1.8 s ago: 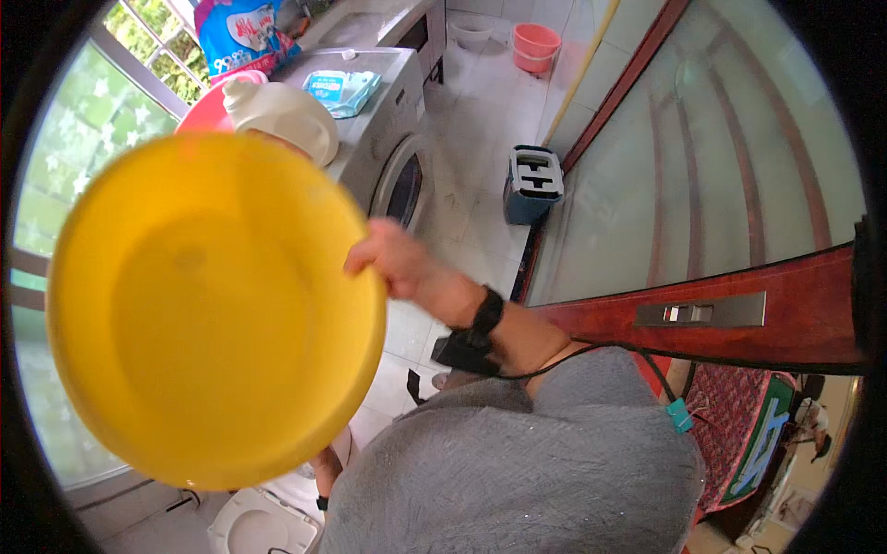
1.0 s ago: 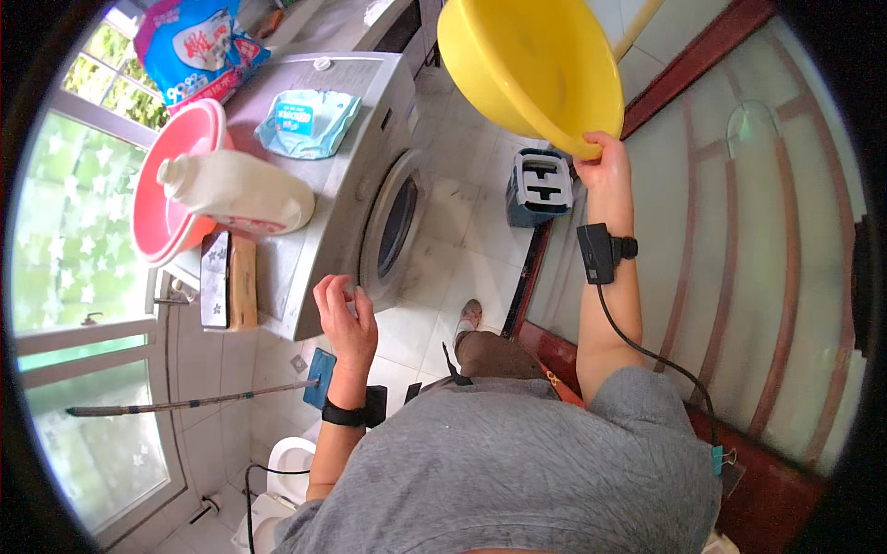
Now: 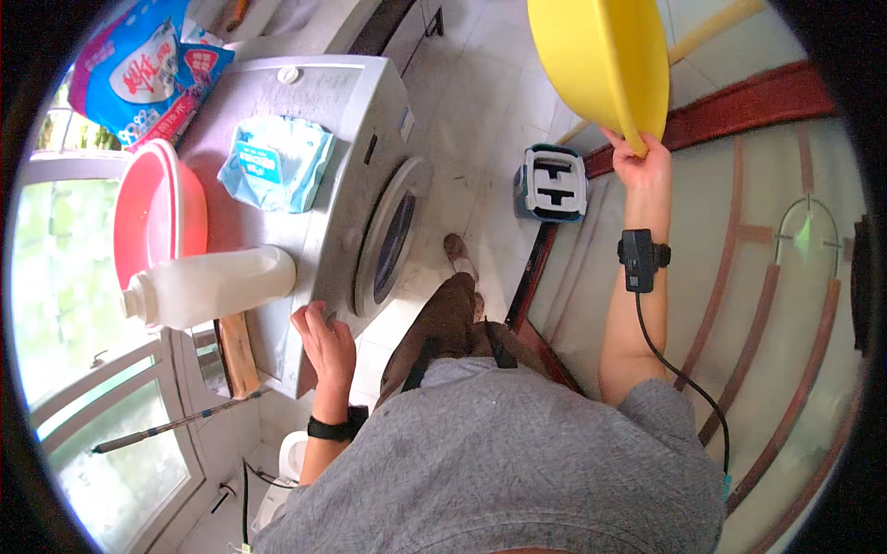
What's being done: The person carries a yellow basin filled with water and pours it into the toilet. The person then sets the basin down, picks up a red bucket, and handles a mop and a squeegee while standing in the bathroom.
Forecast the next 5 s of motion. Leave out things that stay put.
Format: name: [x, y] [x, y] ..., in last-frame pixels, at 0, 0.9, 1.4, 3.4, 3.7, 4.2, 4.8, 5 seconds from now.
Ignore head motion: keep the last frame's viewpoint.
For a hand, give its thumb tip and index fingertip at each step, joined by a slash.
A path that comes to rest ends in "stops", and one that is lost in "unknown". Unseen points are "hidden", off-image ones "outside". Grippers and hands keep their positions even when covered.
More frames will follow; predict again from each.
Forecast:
yellow plastic basin: [601, 58] outside outside [524, 54] [540, 48] [539, 31] [527, 17] [509, 3]
left hand: [330, 324]/[321, 305] [353, 291]/[351, 284] [336, 118]/[335, 112] outside outside outside outside [368, 0]/outside
right hand: [640, 130]/[627, 116] [567, 22]/[556, 19] [558, 14]/[552, 16] [532, 61]/[537, 65] [537, 64]/[540, 65] [544, 50]/[542, 52] [537, 29]/[539, 31] [526, 10]/[529, 13]

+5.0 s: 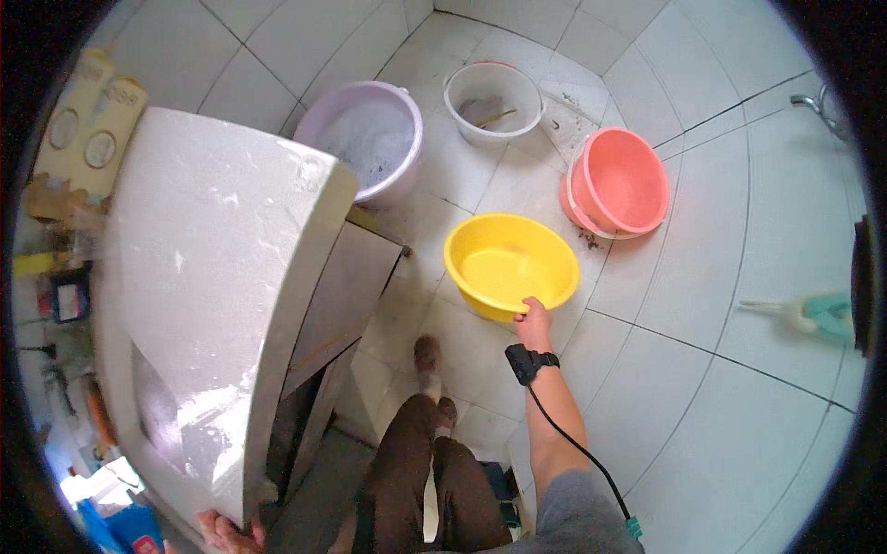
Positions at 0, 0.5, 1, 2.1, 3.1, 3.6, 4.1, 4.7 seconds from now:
yellow plastic basin: [510, 266] [473, 228] [473, 204] [511, 217] [519, 210] [502, 212] [493, 214] [478, 215]
pink bucket with white handle: [615, 184] [615, 184] [615, 184] [615, 184] [616, 210] [600, 199] [599, 198] [590, 198]
left hand: [249, 524]/[223, 513] [248, 523]/[236, 520] [259, 528]/[240, 528] [487, 248]/[487, 251] [488, 244]/[479, 235] [475, 243]/[468, 234] [465, 248]/[458, 240] [440, 241]/[440, 240]
right hand: [529, 298]/[533, 296] [488, 245]/[494, 245] [501, 223]/[503, 224] [562, 239]/[564, 242] [659, 193]/[663, 198] [652, 185]/[652, 186] [650, 186]/[652, 187] [645, 189]/[648, 190]

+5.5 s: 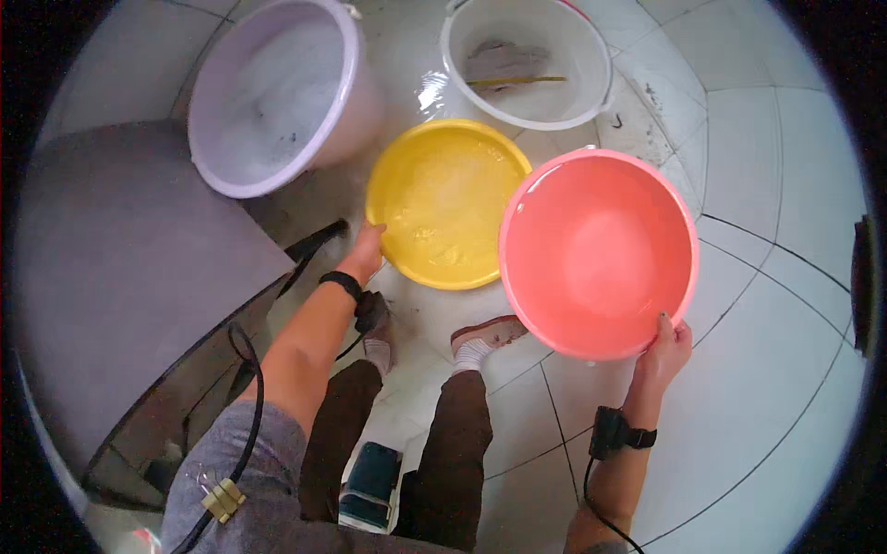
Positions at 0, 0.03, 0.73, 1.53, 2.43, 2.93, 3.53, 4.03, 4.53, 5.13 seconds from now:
yellow plastic basin: [446, 205] [448, 204] [450, 207] [448, 205] [449, 211] [457, 211] [463, 255] [490, 322] [368, 429] hidden
pink bucket with white handle: [599, 255] [600, 253] [591, 265] [604, 266] [659, 267] [659, 267] [659, 267] [659, 267] hidden hidden
left hand: [387, 221]/[390, 210] [387, 221]/[390, 209] [390, 227]/[387, 215] [390, 224]/[387, 213] [382, 228]/[379, 217] [389, 213]/[385, 199] [379, 265]/[375, 254] [352, 323]/[345, 310] [155, 391]/[160, 358] [72, 457]/[75, 436]
right hand: [666, 314]/[667, 316] [664, 313]/[665, 315] [649, 332]/[653, 334] [682, 316]/[684, 315] [649, 322]/[649, 313] [519, 228]/[524, 226] [555, 272]/[561, 261] [637, 360]/[644, 334] [756, 448]/[770, 362] unknown

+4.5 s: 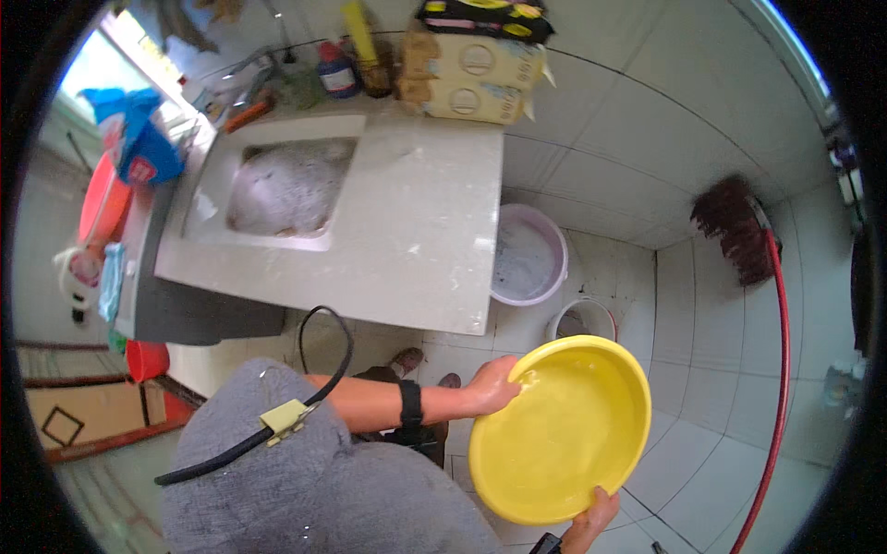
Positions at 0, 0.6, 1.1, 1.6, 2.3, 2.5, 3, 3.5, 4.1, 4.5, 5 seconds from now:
yellow plastic basin: [560, 429] [535, 379] [306, 348] [178, 383] [156, 410] [148, 403] [126, 372] [116, 345] [111, 306] [111, 295] [109, 308]
left hand: [521, 384]/[519, 374] [439, 342]/[431, 326] [251, 373]/[248, 363] [179, 429]/[176, 424] [170, 457]/[171, 455] [163, 452]/[164, 451] [133, 412]/[134, 411] [118, 377]/[119, 375] [113, 333]/[114, 334] [111, 320]/[113, 321] [109, 327]/[110, 326]
right hand: [597, 487]/[605, 474] [646, 426]/[645, 413] [424, 304]/[420, 284] [189, 318]/[187, 311] [143, 357]/[144, 354] [136, 354]/[138, 351] [120, 333]/[121, 330] [115, 310]/[115, 307] [110, 274]/[110, 273] [112, 265]/[112, 264] [110, 287]/[111, 286]

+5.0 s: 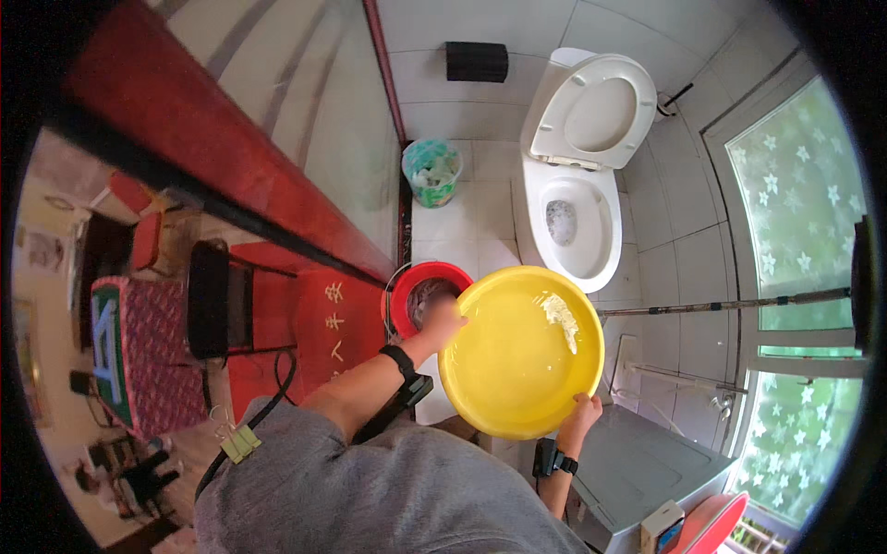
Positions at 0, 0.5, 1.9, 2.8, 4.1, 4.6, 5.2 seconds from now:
yellow plastic basin: [521, 352] [513, 214] [527, 408] [482, 325] [495, 378] [475, 390] [481, 338]
left hand: [465, 320]/[463, 313] [454, 180]/[459, 180] [489, 368]/[485, 365] [413, 302]/[424, 307] [452, 326]/[454, 334] [440, 337]/[435, 345] [443, 275]/[443, 285]
right hand: [580, 395]/[581, 394] [583, 242]/[584, 248] [565, 459]/[569, 460] [552, 346]/[552, 343] [537, 423]/[538, 424] [511, 439]/[512, 440] [527, 385]/[526, 384]

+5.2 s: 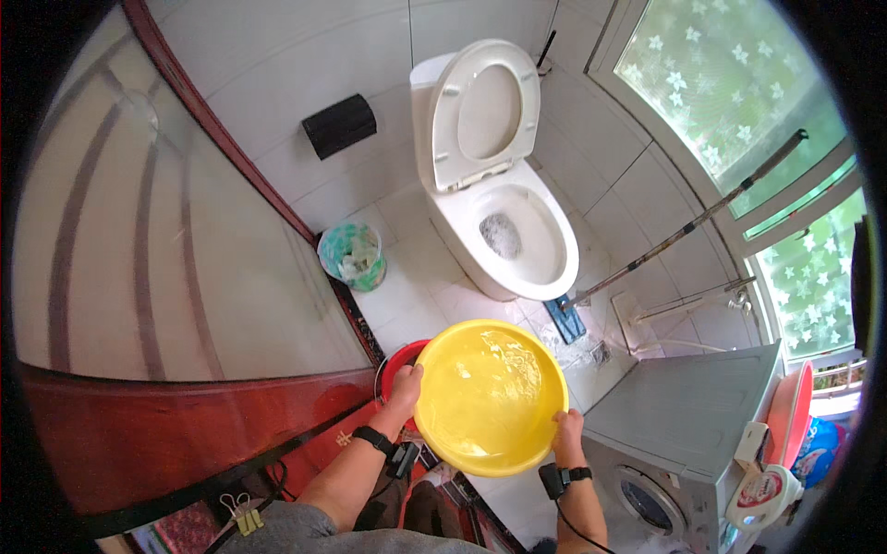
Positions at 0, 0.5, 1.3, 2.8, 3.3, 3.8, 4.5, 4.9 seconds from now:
yellow plastic basin: [489, 397] [532, 187] [559, 312] [529, 410] [524, 204] [550, 263] [564, 447] [566, 411]
left hand: [419, 362]/[425, 369] [430, 155]/[442, 163] [479, 276]/[484, 285] [467, 366]/[462, 367] [439, 192]/[448, 193] [490, 253]/[486, 244] [518, 439]/[515, 426] [522, 397]/[521, 385]
right hand: [556, 411]/[555, 410] [634, 191]/[629, 185] [635, 329]/[634, 327] [597, 441]/[594, 429] [600, 230]/[602, 223] [607, 316]/[605, 300] [590, 501]/[597, 488] [601, 464]/[604, 454]

